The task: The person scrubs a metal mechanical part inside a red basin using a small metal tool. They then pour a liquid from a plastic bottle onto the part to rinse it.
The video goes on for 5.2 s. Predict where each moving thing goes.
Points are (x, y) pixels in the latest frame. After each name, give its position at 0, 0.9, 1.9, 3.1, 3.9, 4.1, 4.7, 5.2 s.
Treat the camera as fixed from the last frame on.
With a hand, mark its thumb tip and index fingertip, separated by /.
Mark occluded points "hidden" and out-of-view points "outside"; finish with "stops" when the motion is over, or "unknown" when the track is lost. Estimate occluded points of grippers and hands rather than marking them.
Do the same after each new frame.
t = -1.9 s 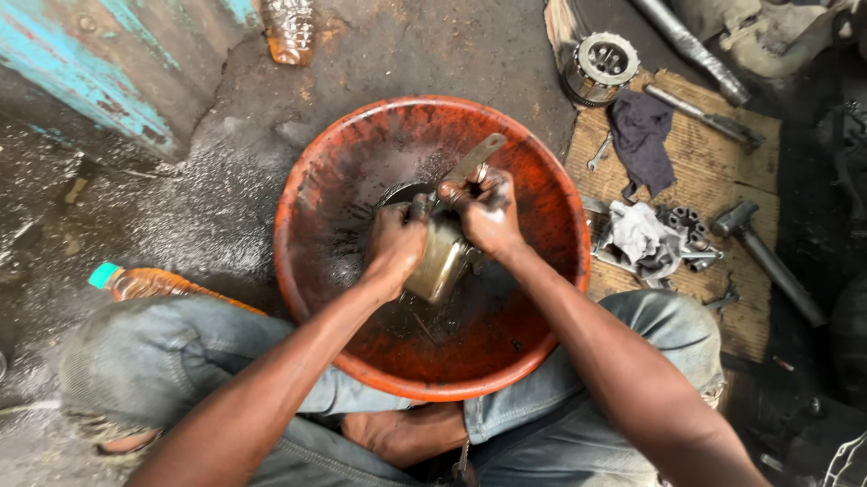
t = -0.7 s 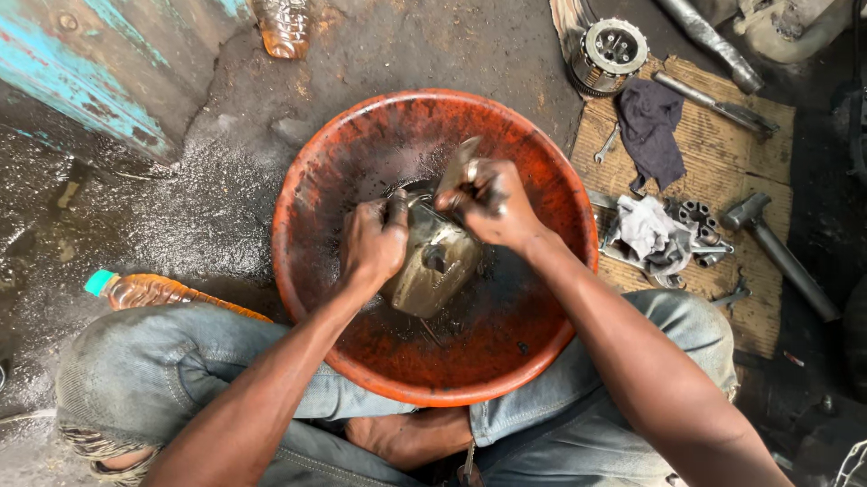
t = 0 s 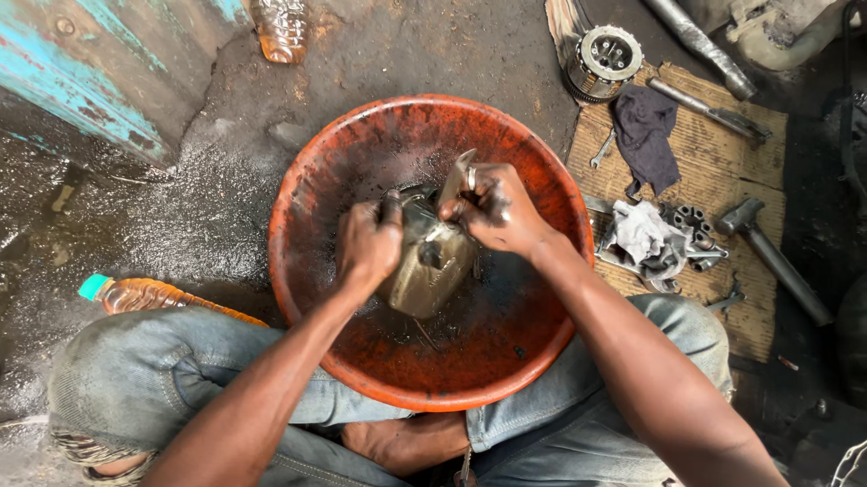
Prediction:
greasy metal engine cover: (428, 261) (412, 269) (419, 247) (424, 255) (426, 253) (419, 256) (420, 230) (418, 228)
flat metal scraper blade: (455, 183) (450, 182) (488, 171) (440, 200) (453, 172) (459, 175) (438, 214) (434, 223)
left hand: (400, 212)/(402, 232) (376, 215)/(358, 218) (380, 196)/(370, 202) (408, 200)/(401, 232) (387, 208)/(392, 219) (396, 196)/(356, 192) (397, 208)/(395, 234) (394, 213)/(393, 221)
right hand: (445, 209)/(445, 210) (435, 218)/(441, 211) (467, 194)/(461, 182) (462, 222)/(437, 207) (449, 213)/(453, 203) (453, 214)/(442, 202) (451, 217)/(434, 206) (441, 226)/(432, 216)

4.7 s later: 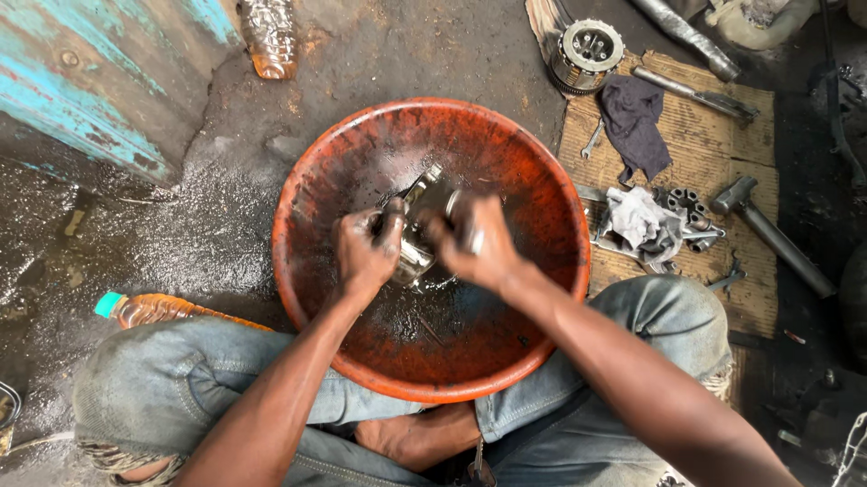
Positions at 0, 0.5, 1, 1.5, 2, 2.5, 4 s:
greasy metal engine cover: (420, 227) (418, 226) (418, 223) (422, 228) (415, 231) (413, 228) (421, 248)
flat metal scraper blade: (436, 210) (433, 218) (442, 196) (448, 192) (436, 233) (440, 211) (454, 164)
left hand: (397, 208)/(397, 233) (395, 212)/(394, 221) (394, 208)/(370, 207) (402, 221)/(373, 214) (396, 211)/(369, 210) (393, 211)/(364, 214) (426, 237)/(357, 186)
right hand: (448, 212)/(432, 203) (439, 221)/(430, 212) (450, 217)/(435, 210) (446, 209)/(437, 199) (441, 235)/(430, 226) (447, 226)/(431, 221) (431, 190)/(445, 204)

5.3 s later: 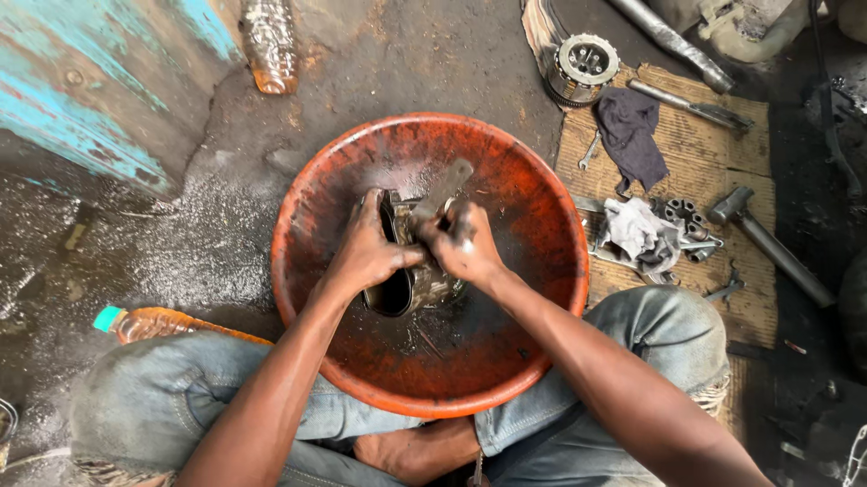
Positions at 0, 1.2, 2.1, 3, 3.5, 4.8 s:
greasy metal engine cover: (413, 264) (419, 257) (426, 252) stops
flat metal scraper blade: (442, 191) (443, 196) (459, 200) (451, 212) (443, 212) (443, 225)
left hand: (419, 254)/(369, 188) (420, 262)/(420, 218) (438, 251)/(430, 208) (432, 243)/(425, 204) (431, 246)/(424, 204) (411, 249)/(405, 203)
right hand: (422, 218)/(427, 223) (425, 229)/(430, 232) (445, 218)/(459, 206) (447, 212)/(442, 213) (452, 221)/(434, 223) (462, 254)/(445, 250)

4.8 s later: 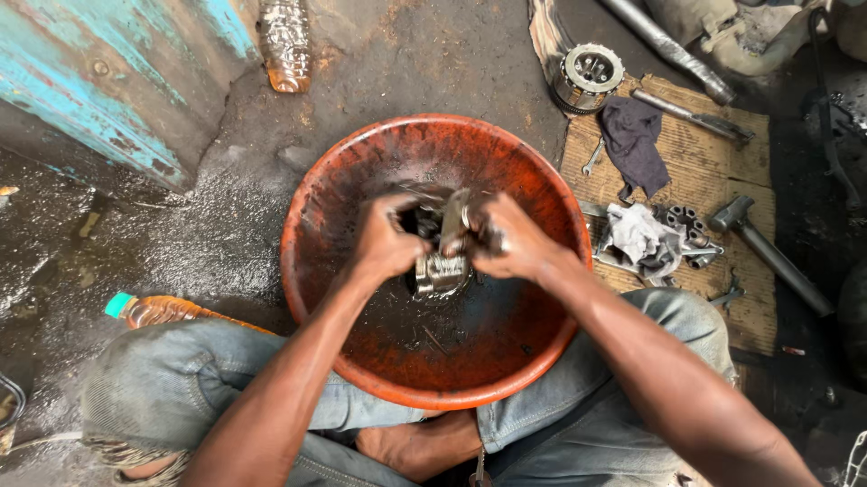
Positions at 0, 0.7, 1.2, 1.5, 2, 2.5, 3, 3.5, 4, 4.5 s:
greasy metal engine cover: (436, 249) (435, 226) (445, 216) stops
flat metal scraper blade: (455, 221) (514, 176) (529, 203) (525, 211) (514, 219) (522, 199) (504, 212) (510, 215) (523, 200) (531, 189)
left hand: (422, 244)/(417, 200) (474, 256)/(466, 214) (485, 258)/(472, 184) (481, 259)/(471, 182) (487, 255)/(470, 184) (490, 256)/(470, 178) (480, 264)/(472, 183) (480, 266)/(468, 185) (481, 267)/(465, 182) (486, 263)/(463, 184)
right hand: (473, 249)/(456, 245) (497, 199)/(507, 206) (521, 219)/(515, 216) (527, 224)/(513, 217) (533, 235)/(524, 228) (520, 215)/(519, 225) (507, 220)/(520, 224) (513, 217)/(509, 219) (525, 224)/(519, 221) (529, 211)/(515, 209)

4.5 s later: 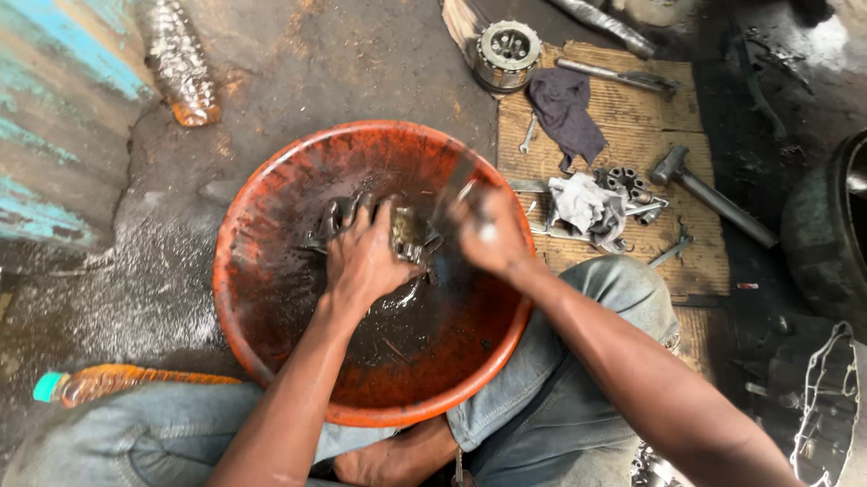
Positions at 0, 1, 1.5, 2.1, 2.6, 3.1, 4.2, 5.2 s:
flat metal scraper blade: (454, 188) (462, 168) (461, 176) (417, 228) (422, 205) (410, 208) (435, 161) (437, 181)
left hand: (426, 270)/(386, 195) (420, 270)/(384, 196) (422, 273)/(384, 199) (411, 257)/(374, 186) (406, 257)/(372, 186) (396, 260)/(368, 186) (392, 256)/(361, 179) (393, 252)/(368, 181)
right hand: (456, 211)/(441, 212) (452, 198)/(445, 216) (455, 196)/(443, 214) (416, 244)/(425, 247) (412, 209)/(431, 225) (404, 219)/(406, 222) (412, 187)/(399, 205) (417, 199)/(412, 215)

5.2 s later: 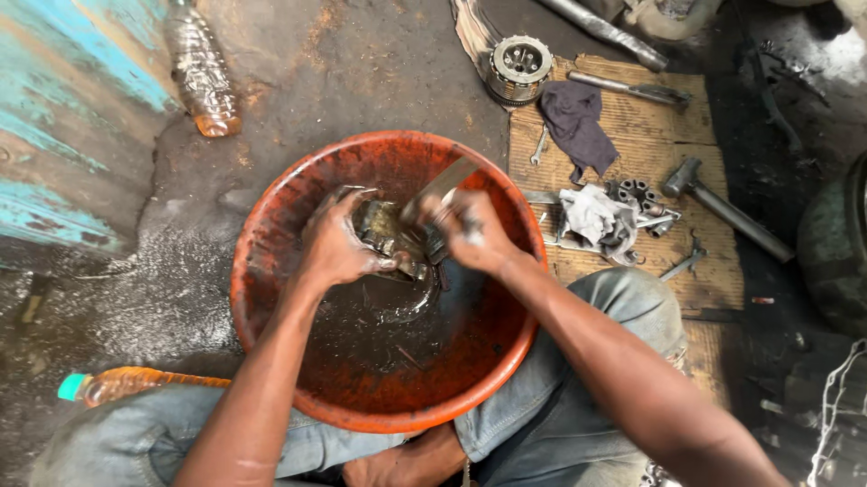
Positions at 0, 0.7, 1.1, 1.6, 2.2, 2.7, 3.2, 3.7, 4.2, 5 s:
flat metal scraper blade: (440, 189) (438, 177) (425, 208) (451, 193) (442, 199) (437, 195) (442, 177) (424, 218) (413, 226) (427, 197)
left hand: (397, 259)/(373, 190) (405, 265)/(376, 195) (405, 269)/(376, 196) (413, 272)/(379, 196) (414, 270)/(380, 199) (413, 258)/(375, 196) (425, 278)/(382, 197) (430, 276)/(389, 200) stops
right hand: (420, 207)/(415, 223) (426, 212)/(433, 234) (427, 229)/(422, 232) (419, 251)/(425, 256) (431, 228)/(433, 236) (432, 254)/(436, 266) (434, 217)/(436, 212) (431, 234)/(428, 233) (426, 247)/(430, 242) (431, 221)/(426, 224)

